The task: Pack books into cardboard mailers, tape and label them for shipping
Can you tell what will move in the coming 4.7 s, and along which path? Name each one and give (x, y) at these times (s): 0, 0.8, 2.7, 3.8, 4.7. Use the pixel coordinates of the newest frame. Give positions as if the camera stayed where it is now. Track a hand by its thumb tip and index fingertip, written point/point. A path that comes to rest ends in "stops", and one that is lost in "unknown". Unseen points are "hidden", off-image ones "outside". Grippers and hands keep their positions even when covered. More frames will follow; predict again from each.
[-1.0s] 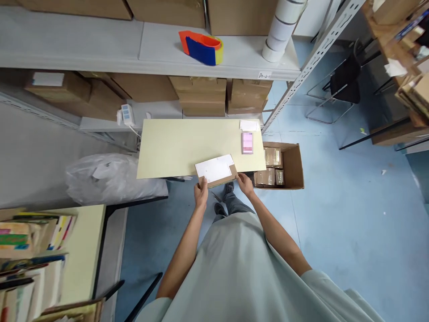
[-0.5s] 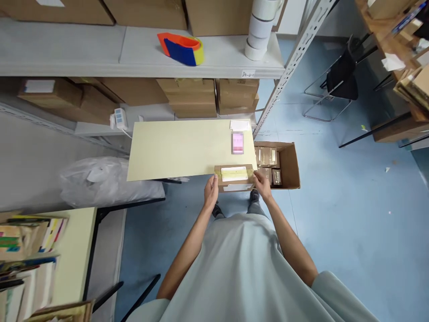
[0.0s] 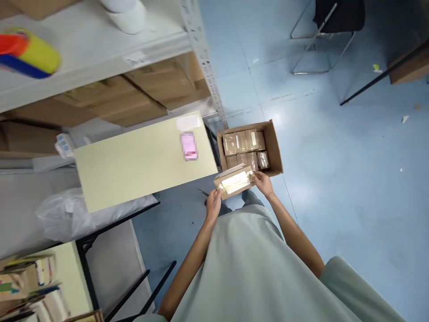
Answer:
small taped cardboard mailer with white label: (235, 182) (270, 144) (260, 132) (180, 157) (180, 157)
left hand: (220, 188)/(221, 189) (267, 147)/(267, 140) (254, 164)/(252, 159) (158, 194)/(160, 184) outside/(4, 275)
right hand: (250, 174)/(251, 173) (271, 164)/(269, 166) (256, 135)/(257, 134) (178, 147)/(177, 141) (39, 210)/(47, 202)

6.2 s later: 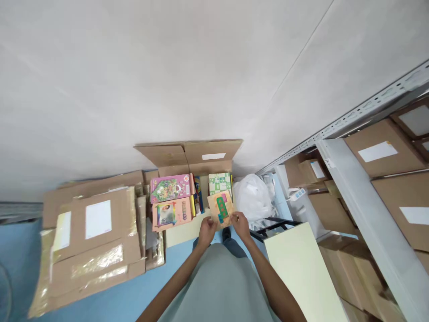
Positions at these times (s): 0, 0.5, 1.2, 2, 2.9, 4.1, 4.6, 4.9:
peach book with green title panel: (221, 208) (261, 231) outside outside outside outside outside outside
left hand: (217, 219)/(214, 218) (251, 231)/(245, 231) outside/(365, 314) outside outside outside outside/(369, 296) outside
right hand: (232, 216)/(231, 216) (260, 240)/(261, 242) outside outside outside outside outside outside

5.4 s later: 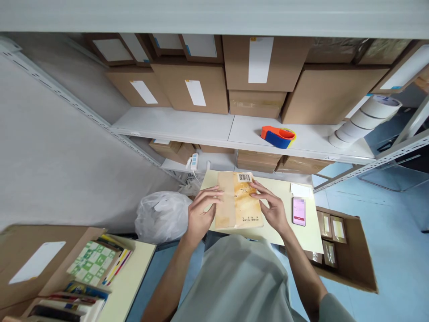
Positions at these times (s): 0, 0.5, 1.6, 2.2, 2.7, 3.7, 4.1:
peach book with green title panel: (239, 200) (237, 196) (240, 206) (238, 202) (233, 198) (209, 190) (213, 185)
left hand: (217, 199)/(222, 205) (226, 197)/(221, 196) (224, 207)/(224, 208) (223, 204)/(222, 204) (222, 197)/(222, 200) (212, 199)/(216, 195) (204, 197)/(206, 190)
right hand: (256, 200)/(250, 198) (253, 192)/(253, 186) (253, 202)/(246, 204) (251, 198)/(244, 199) (242, 191)/(240, 191) (211, 189)/(211, 194) (217, 185)/(222, 187)

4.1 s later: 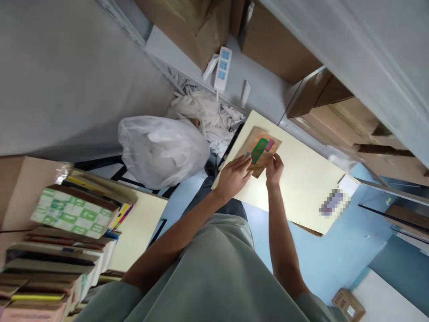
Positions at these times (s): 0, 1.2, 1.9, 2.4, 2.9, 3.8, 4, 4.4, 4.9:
white foam wrapping sheet: hidden hidden hidden hidden (153, 167) (165, 163) (172, 160) (104, 154) (65, 121)
left hand: (249, 170)/(253, 159) (136, 155)/(134, 157) (126, 120)/(127, 108) (178, 170)/(171, 167) (137, 167)/(142, 169) unknown
right hand: (269, 154)/(267, 154) (175, 157)/(174, 146) (190, 162)/(191, 162) (182, 181)/(181, 183) (179, 186)/(189, 189) (179, 167)/(180, 166) (179, 166)/(182, 163) (171, 165)/(177, 151) (61, 186)/(89, 115)

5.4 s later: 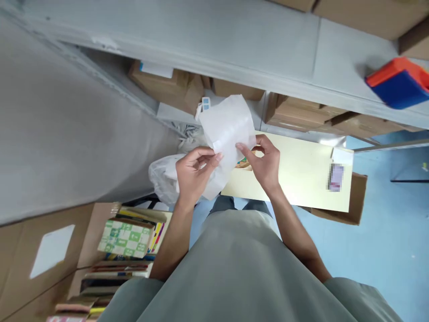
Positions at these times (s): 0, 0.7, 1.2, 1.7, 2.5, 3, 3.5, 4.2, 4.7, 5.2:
white foam wrapping sheet: (227, 134) (320, 153) (348, 160) (326, 167) (331, 169) (312, 174) (301, 173) (293, 172) (296, 174) (296, 174)
left hand: (225, 154)/(216, 156) (335, 161)/(316, 151) (338, 150)/(325, 144) unknown
right hand: (239, 143)/(243, 145) (327, 156)/(321, 159) (363, 169)/(351, 172) (346, 179)/(337, 184) (323, 182)/(315, 185) (316, 182)/(313, 188) (300, 182)/(298, 189) (275, 176)/(278, 164) (269, 175)/(274, 162) (247, 176)/(250, 163)

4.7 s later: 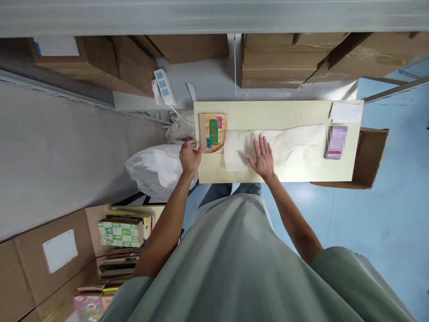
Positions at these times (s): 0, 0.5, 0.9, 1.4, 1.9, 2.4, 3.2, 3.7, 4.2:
peach book with green title panel: (212, 132) (211, 130) (210, 127) (259, 149) (261, 148) (260, 149) (258, 149) (257, 149) (264, 148)
white foam wrapping sheet: (275, 148) (275, 148) (275, 148) (275, 148) (284, 148) (282, 148) (291, 146) (290, 145) (295, 145)
right hand: (245, 155)/(252, 139) (222, 160)/(225, 145) (230, 150)/(232, 139) (268, 157)/(268, 156) (267, 154)/(269, 156) (269, 156)/(269, 156) (271, 153)/(269, 158) (261, 154)/(266, 159) (265, 154)/(268, 153)

